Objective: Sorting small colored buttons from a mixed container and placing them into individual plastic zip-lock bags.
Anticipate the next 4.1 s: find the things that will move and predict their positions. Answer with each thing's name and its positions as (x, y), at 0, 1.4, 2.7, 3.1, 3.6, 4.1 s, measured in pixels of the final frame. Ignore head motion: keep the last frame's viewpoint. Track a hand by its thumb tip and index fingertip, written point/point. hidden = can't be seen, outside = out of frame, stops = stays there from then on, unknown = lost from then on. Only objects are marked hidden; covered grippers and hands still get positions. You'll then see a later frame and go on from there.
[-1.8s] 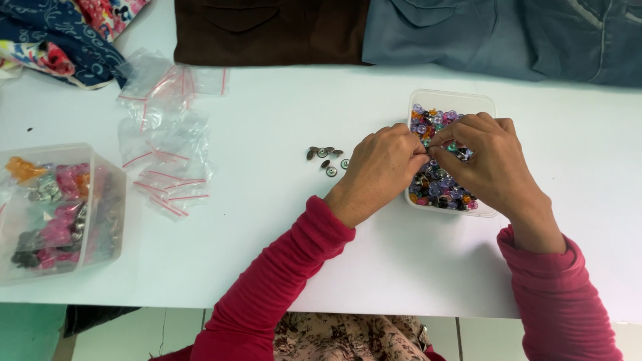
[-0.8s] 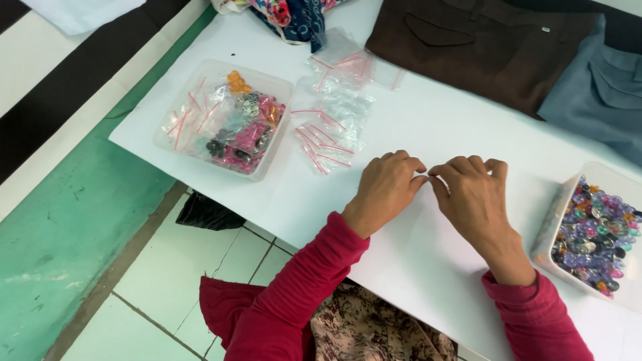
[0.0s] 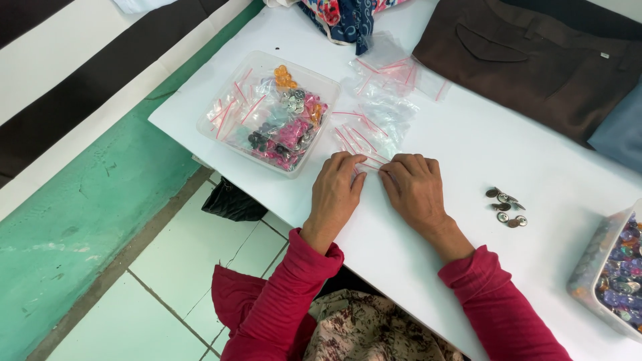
small clear zip-lock bag with red seal: (369, 166) (542, 188) (507, 204) (508, 179) (503, 185) (495, 191)
left hand: (362, 174)/(362, 158) (533, 185)/(531, 183) (505, 224)/(523, 199) (509, 202)/(537, 158) (504, 210)/(534, 164) (497, 216)/(524, 170)
right hand: (384, 172)/(386, 170) (546, 217)/(551, 205) (506, 217)/(512, 214) (537, 205)/(541, 185) (519, 206)/(515, 203) (535, 207)/(535, 200)

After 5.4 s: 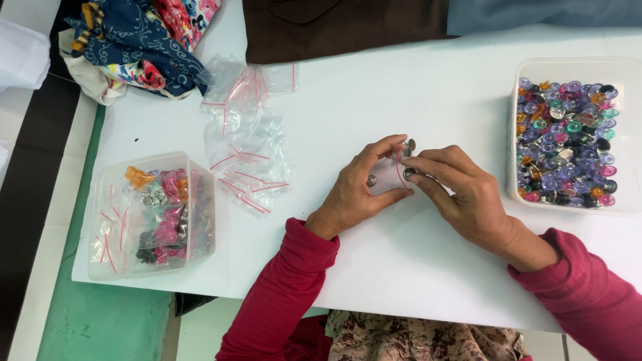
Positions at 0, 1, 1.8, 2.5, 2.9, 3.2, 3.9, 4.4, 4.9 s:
small clear zip-lock bag with red seal: (387, 175) (374, 165) (382, 169) (373, 167) (378, 169) (376, 166) (374, 167) (384, 171) (360, 160)
round metal button: (371, 180) hidden (363, 183) (357, 183) (358, 185) (356, 180) (355, 182) hidden hidden
left hand: (411, 197)/(400, 139) (397, 182)/(379, 127) (406, 188)/(394, 134) (396, 184)/(379, 130) (400, 186)/(388, 135) (399, 186)/(384, 132) (398, 189)/(382, 134) (404, 192)/(394, 140) (389, 177)/(361, 119)
right hand: (412, 176)/(405, 162) (407, 183)/(410, 159) (424, 160)/(417, 150) (416, 173)/(408, 172) (426, 161)/(417, 151) (425, 145)/(413, 136) (432, 171)/(424, 168) (424, 169)/(415, 153) (399, 162)/(395, 141)

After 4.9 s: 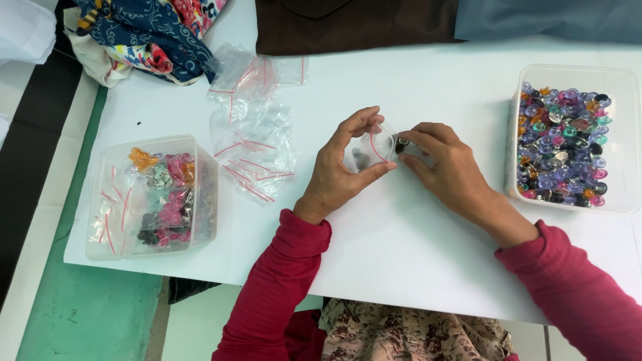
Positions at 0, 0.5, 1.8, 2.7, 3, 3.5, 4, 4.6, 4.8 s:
small clear zip-lock bag with red seal: (370, 149) (371, 150) (373, 154) (363, 138) (375, 154) (379, 158) (387, 147) (394, 150) (401, 148)
round metal button: (403, 141) (403, 141) (403, 141) (394, 178) (399, 161) hidden hidden hidden hidden
left hand: (397, 168)/(374, 110) (395, 170)/(374, 113) (398, 172)/(379, 114) (380, 158)/(352, 102) (396, 171)/(380, 119) (403, 174)/(386, 123) (394, 168)/(362, 108) (389, 158)/(382, 159) (389, 159)/(380, 163)
right hand: (405, 156)/(403, 135) (407, 156)/(405, 151) (412, 146)/(408, 141) (395, 182)/(389, 171) (406, 169)/(408, 175) (418, 148)/(406, 139) (389, 156)/(394, 160) (397, 158)/(396, 150) (390, 165)/(394, 157)

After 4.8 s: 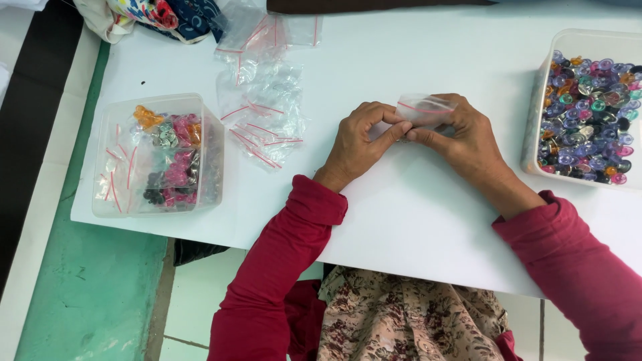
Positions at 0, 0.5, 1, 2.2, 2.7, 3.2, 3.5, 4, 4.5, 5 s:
small clear zip-lock bag with red seal: (421, 114) (411, 115) (417, 120) (420, 128) (424, 139) (416, 138) (419, 133) (418, 144) (424, 135) (421, 145)
left hand: (408, 126)/(398, 130) (401, 123)/(395, 127) (410, 133)/(398, 141) (427, 155)/(419, 149) (428, 152)/(424, 156) (418, 136)/(417, 138) (422, 138)/(419, 144) (418, 133)/(409, 140) stops
right hand: (408, 133)/(413, 125) (419, 124)/(424, 122) (409, 137)/(411, 131) (417, 135)/(418, 127) (417, 137)/(419, 130) (413, 143)/(419, 134) (440, 118)/(439, 120) (428, 131)/(430, 134) (409, 148)/(413, 145) (411, 153)/(417, 159)

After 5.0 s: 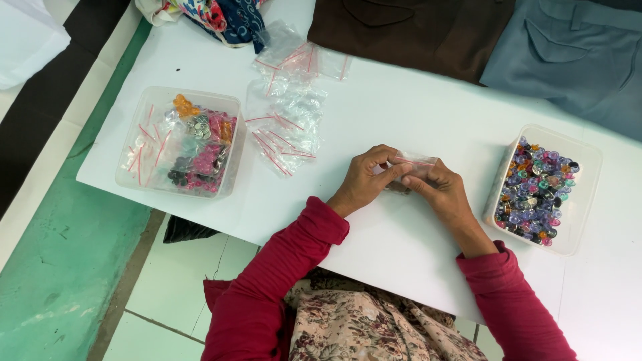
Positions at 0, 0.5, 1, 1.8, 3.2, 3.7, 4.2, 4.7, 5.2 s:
small clear zip-lock bag with red seal: (409, 173) (400, 179) (403, 185) (402, 182) (222, 125) stops
left hand: (408, 166)/(403, 170) (404, 167)/(403, 163) (408, 175)/(407, 170) (402, 171)/(400, 171) (162, 157)/(127, 141) (366, 169)/(371, 153) (514, 168)/(516, 168) (500, 193)/(513, 189) (499, 211)/(504, 204)
right hand: (402, 179)/(405, 184) (408, 182)/(407, 177) (421, 172)/(420, 168) (409, 182)/(412, 166) (240, 137)/(237, 117) (405, 185)/(400, 169) (553, 184)/(545, 158) (551, 215)/(544, 196) (516, 222)/(515, 213)

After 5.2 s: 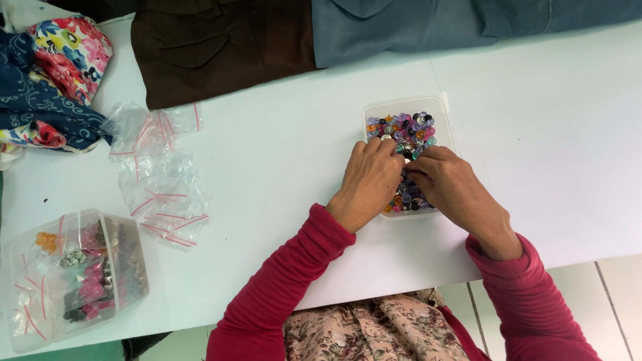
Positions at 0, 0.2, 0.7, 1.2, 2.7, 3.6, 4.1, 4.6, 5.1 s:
translucent purple button: hidden hidden (364, 191) (272, 201) (244, 211) stops
translucent purple button: hidden hidden (376, 188) (285, 195) (279, 200) stops
translucent purple button: hidden hidden hidden hidden (372, 163) (302, 187) (269, 199) stops
left hand: (395, 178)/(395, 169) (399, 177)/(397, 169) (369, 193)/(367, 183) (278, 205)/(274, 197) (371, 167)/(364, 159) (306, 191)/(302, 181) (379, 182)/(379, 183) (389, 176)/(384, 173) (389, 165)/(384, 168)
right hand: (414, 179)/(411, 171) (415, 177)/(410, 170) (383, 192)/(381, 181) (289, 195)/(288, 191) (381, 159)/(378, 151) (325, 185)/(322, 177) (410, 186)/(408, 181) (406, 185)/(400, 179) (415, 176)/(406, 168)

